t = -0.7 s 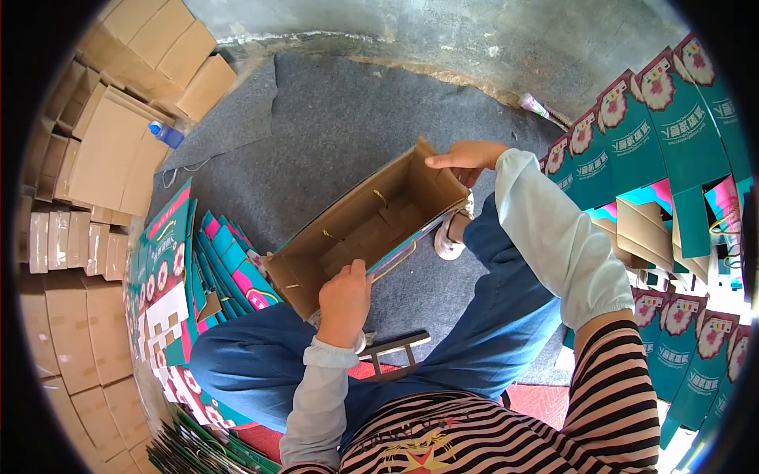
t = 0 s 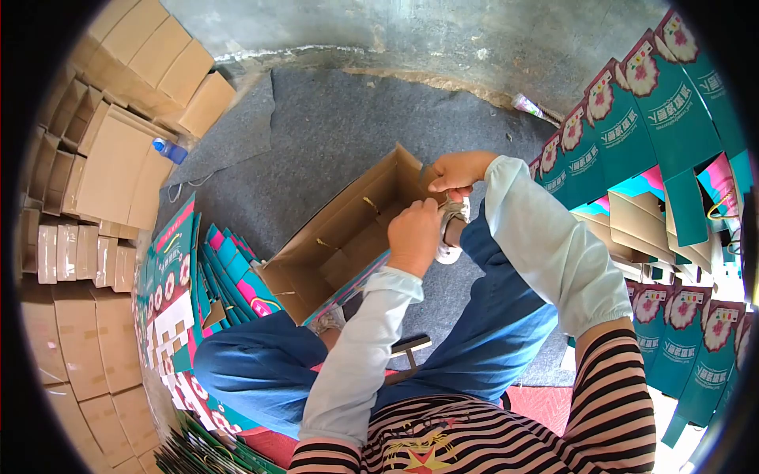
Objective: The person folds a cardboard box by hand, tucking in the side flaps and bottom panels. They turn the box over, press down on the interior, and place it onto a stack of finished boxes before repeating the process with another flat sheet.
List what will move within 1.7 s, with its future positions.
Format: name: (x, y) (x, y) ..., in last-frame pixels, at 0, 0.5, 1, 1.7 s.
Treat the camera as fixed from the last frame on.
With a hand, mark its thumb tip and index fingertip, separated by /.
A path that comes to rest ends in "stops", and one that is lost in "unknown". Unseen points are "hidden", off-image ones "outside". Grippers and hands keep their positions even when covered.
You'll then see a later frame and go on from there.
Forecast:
teal and pink printed cardboard box: (353, 239) (353, 238) (347, 202) (375, 208)
left hand: (441, 213)/(430, 214) (433, 226)/(419, 220) (279, 196)/(282, 190) (272, 230)/(285, 224)
right hand: (432, 190)/(451, 196) (436, 191)/(457, 200) (456, 116)/(455, 132) (416, 125)/(395, 155)

